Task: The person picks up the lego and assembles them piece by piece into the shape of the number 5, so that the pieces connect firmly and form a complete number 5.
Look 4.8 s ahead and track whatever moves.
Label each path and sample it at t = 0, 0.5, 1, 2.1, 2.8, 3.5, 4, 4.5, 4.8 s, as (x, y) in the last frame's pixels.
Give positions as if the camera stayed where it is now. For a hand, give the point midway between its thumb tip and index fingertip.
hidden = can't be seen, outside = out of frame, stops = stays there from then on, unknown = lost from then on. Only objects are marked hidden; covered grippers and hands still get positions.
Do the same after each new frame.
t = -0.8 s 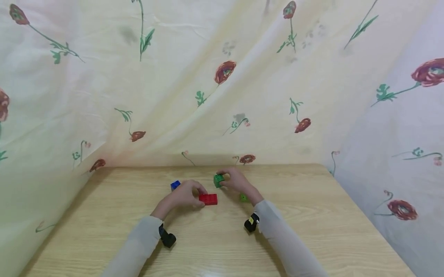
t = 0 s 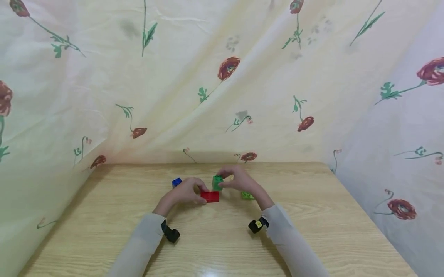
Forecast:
dark green square lego brick: (218, 183) (216, 188) (215, 189) (215, 191) stops
right hand: (224, 181) (222, 187) (221, 187) (221, 191) (221, 192) (221, 192) (220, 190) (241, 183) (258, 190)

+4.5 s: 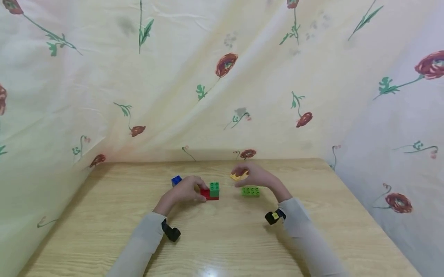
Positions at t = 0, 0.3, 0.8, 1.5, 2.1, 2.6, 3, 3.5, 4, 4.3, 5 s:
lime green flat lego plate: (250, 192) (250, 192) (250, 191) (235, 180) (211, 178) (208, 183) stops
right hand: (240, 180) (257, 187) (261, 193) (245, 183) (222, 180) (219, 184) stops

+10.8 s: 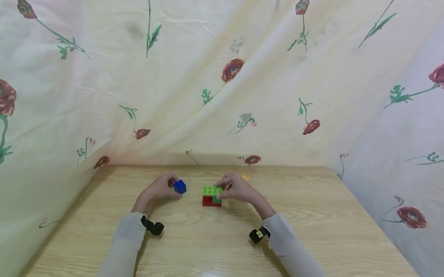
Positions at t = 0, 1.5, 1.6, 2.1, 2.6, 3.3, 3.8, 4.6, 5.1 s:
blue square lego brick: (180, 187) (178, 184) (178, 183) (185, 176) (202, 176) (208, 182) stops
left hand: (188, 191) (183, 187) (184, 186) (191, 179) (208, 180) (214, 185) stops

